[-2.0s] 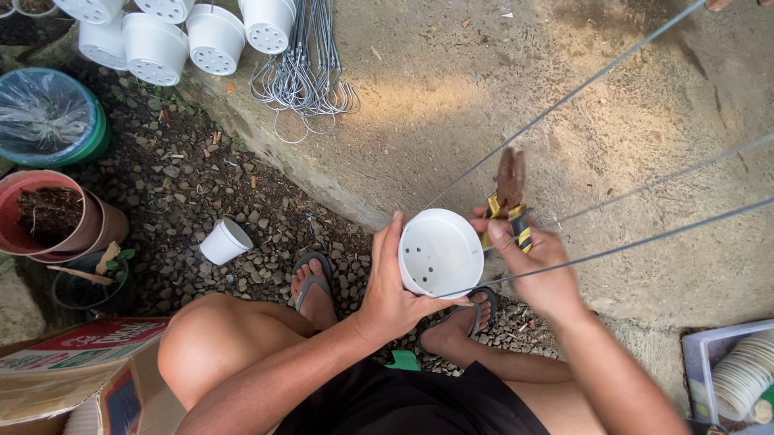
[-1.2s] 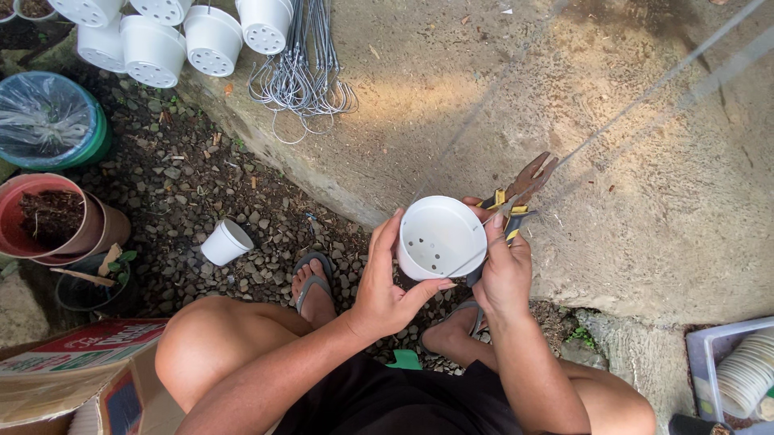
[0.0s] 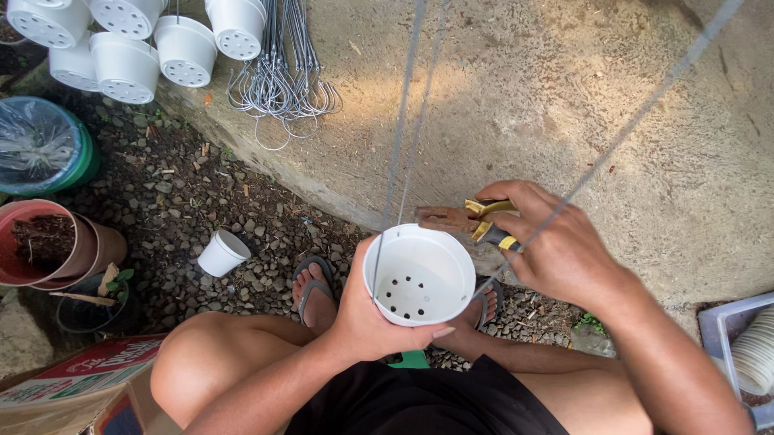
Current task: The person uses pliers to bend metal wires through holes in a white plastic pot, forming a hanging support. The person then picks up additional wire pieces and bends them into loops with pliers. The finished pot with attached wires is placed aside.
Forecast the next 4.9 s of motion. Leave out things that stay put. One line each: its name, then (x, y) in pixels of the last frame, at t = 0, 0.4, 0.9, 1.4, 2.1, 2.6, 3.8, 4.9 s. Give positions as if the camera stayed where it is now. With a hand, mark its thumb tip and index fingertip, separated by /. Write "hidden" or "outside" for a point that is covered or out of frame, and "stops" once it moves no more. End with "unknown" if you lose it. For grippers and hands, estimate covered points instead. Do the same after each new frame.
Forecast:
white plastic pot with hanging wires: (418, 275) (426, 286) (429, 288) (433, 296) (434, 298) (435, 298) (431, 290) (428, 286)
left hand: (442, 330)/(404, 236) (443, 344)/(411, 244) (442, 347)/(417, 247) (441, 354)/(420, 258) (440, 356)/(420, 263) (441, 356)/(421, 263) (443, 346)/(414, 255) (446, 340)/(412, 250)
right hand: (503, 247)/(482, 225) (538, 236)/(488, 210) (513, 232)/(495, 214) (519, 234)/(506, 219) (509, 228)/(499, 194) (514, 232)/(516, 212) (501, 240)/(516, 224) (506, 237)/(512, 221)

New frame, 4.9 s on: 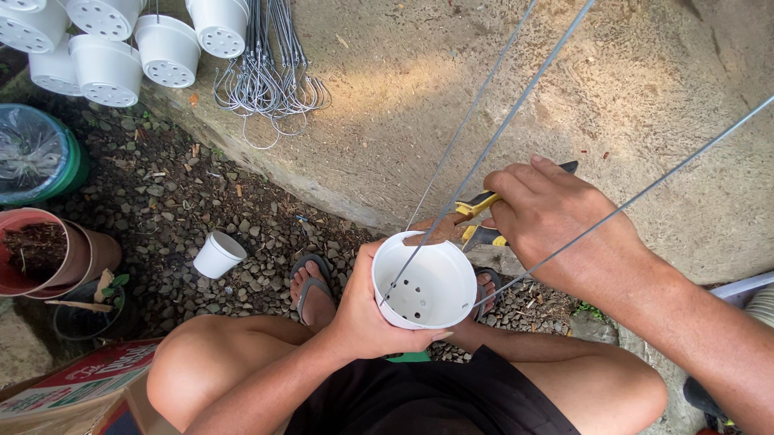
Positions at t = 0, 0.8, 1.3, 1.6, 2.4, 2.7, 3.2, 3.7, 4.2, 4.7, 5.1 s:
white plastic pot with hanging wires: (423, 280) (419, 280) (419, 283) (420, 282) (422, 277) (417, 265) (406, 259) (418, 246) (428, 240) (414, 239) (415, 223)
rusty pliers with yellow-black handles: (460, 221) (455, 217) (456, 217) (458, 217) (457, 217) (461, 209) (470, 200) (474, 181) (472, 171) (484, 183) (476, 177)
left hand: (443, 334)/(406, 245) (440, 334)/(404, 244) (438, 337)/(405, 247) (439, 337)/(405, 245) (443, 334)/(403, 243) (440, 326)/(399, 225) (428, 312)/(388, 226) (452, 288)/(367, 210) (438, 283)/(375, 224) (437, 291)/(383, 204) (417, 275)/(360, 185)
right hand: (499, 228)/(504, 213) (482, 223)/(500, 201) (481, 222)/(501, 207) (485, 224)/(502, 205) (496, 223)/(501, 206) (513, 224)/(499, 205) (479, 224)/(470, 208) (462, 207)/(452, 208) (464, 198)/(448, 204) (473, 208)/(443, 209) (474, 200)/(437, 206)

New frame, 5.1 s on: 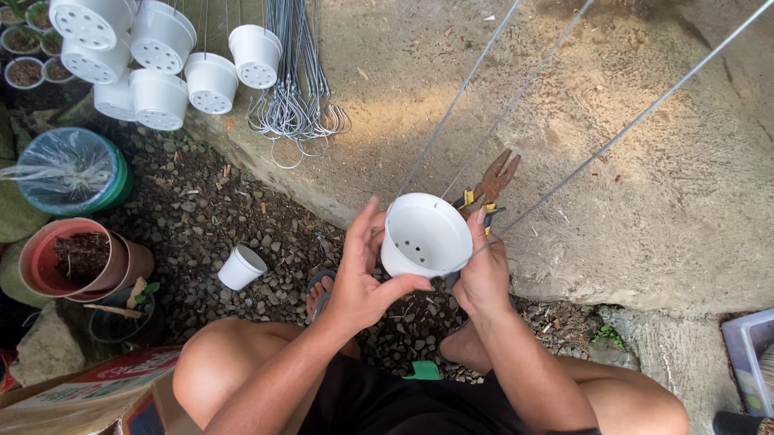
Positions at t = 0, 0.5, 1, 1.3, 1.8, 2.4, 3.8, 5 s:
white plastic pot with hanging wires: (426, 237) (404, 243) (406, 270) (416, 288) (428, 306) stops
rusty pliers with yellow-black handles: (485, 196) (486, 236) (504, 237) (487, 228) (484, 240) (487, 249) (490, 260) (493, 266)
left hand: (427, 286)/(375, 200) (437, 296)/(380, 204) (428, 327)/(398, 236) (426, 348)/(415, 250) (429, 366)/(434, 269) (430, 368)/(439, 272) (417, 360)/(439, 284) (419, 362)/(445, 286)
right hand: (483, 217)/(448, 223) (460, 257)/(445, 239) (480, 261)/(472, 249) (534, 243)/(502, 223) (537, 244)/(508, 226) (531, 249)/(513, 227) (539, 271)/(512, 241) (543, 272)/(517, 250)

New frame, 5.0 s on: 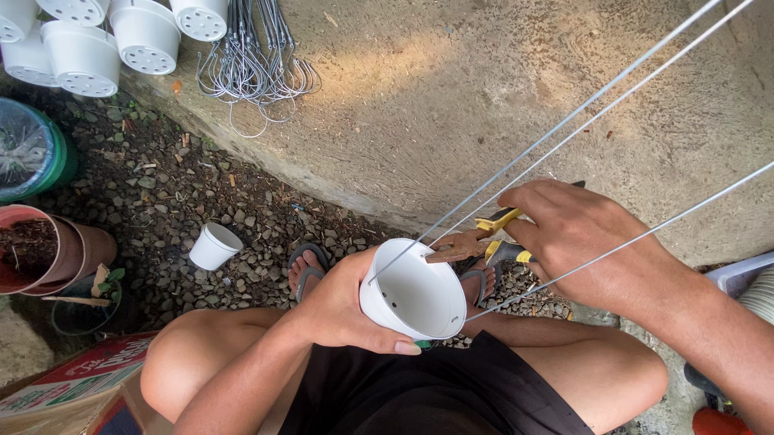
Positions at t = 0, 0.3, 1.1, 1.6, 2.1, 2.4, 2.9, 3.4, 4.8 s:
right hand: (536, 244)/(509, 222) (520, 248)/(512, 227) (525, 258)/(519, 240) (521, 250)/(520, 233) (532, 270)/(506, 234) (533, 272)/(507, 241) (521, 277)/(513, 253) (522, 270)/(515, 251) (512, 275)/(491, 244)

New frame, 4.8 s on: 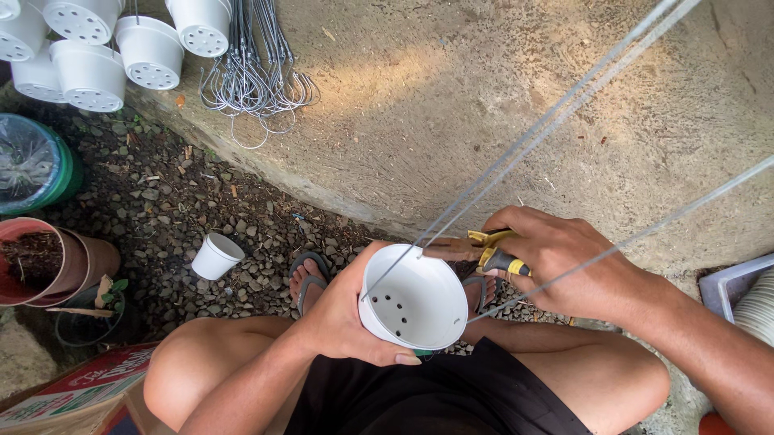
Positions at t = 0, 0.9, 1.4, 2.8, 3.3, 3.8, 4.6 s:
white plastic pot with hanging wires: (412, 297) (423, 255) (414, 269) (418, 302) stops
rusty pliers with yellow-black handles: (479, 249) (475, 173) (476, 211) (466, 236) (468, 240) (468, 241) (495, 229)
left hand: (406, 358)/(419, 260) (437, 305)/(403, 218) (419, 323)/(404, 231) (412, 361)/(420, 240) stops
right hand: (508, 279)/(487, 249) (461, 202)/(441, 211) (527, 221)/(491, 201) (516, 234)/(498, 210) (506, 243)/(495, 221) (513, 246)/(495, 222) (549, 236)/(511, 211)

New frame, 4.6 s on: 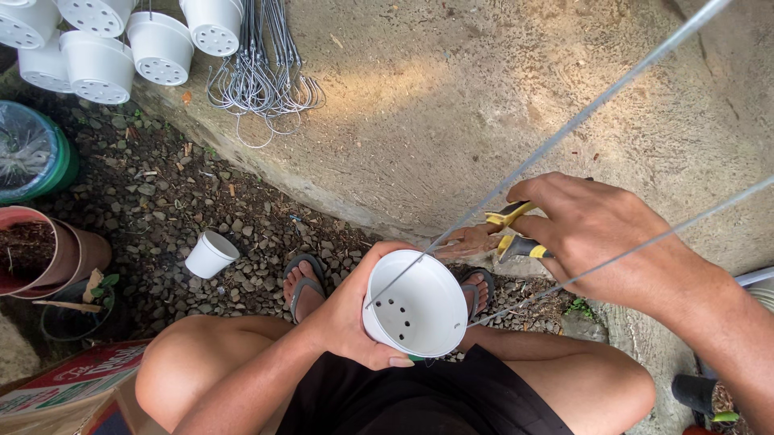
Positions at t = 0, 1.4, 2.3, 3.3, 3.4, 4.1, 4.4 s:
white plastic pot with hanging wires: (415, 303) (414, 297) (410, 278) (369, 237) (369, 241) stops
rusty pliers with yellow-black handles: (495, 236) (479, 248) (488, 224) (471, 174) (462, 168) (465, 189) (467, 203)
left hand: (408, 358)/(418, 249) (406, 351)/(414, 264) (401, 331)/(407, 246) (385, 284)/(362, 182) (380, 288)/(368, 185) (374, 279)/(360, 178) (359, 280)/(357, 187)
right hand: (547, 244)/(510, 219) (523, 259)/(513, 244) (491, 253)/(491, 242) (437, 202)/(419, 192) (430, 201)/(411, 199) (420, 224)/(414, 220) (423, 242)/(416, 235)

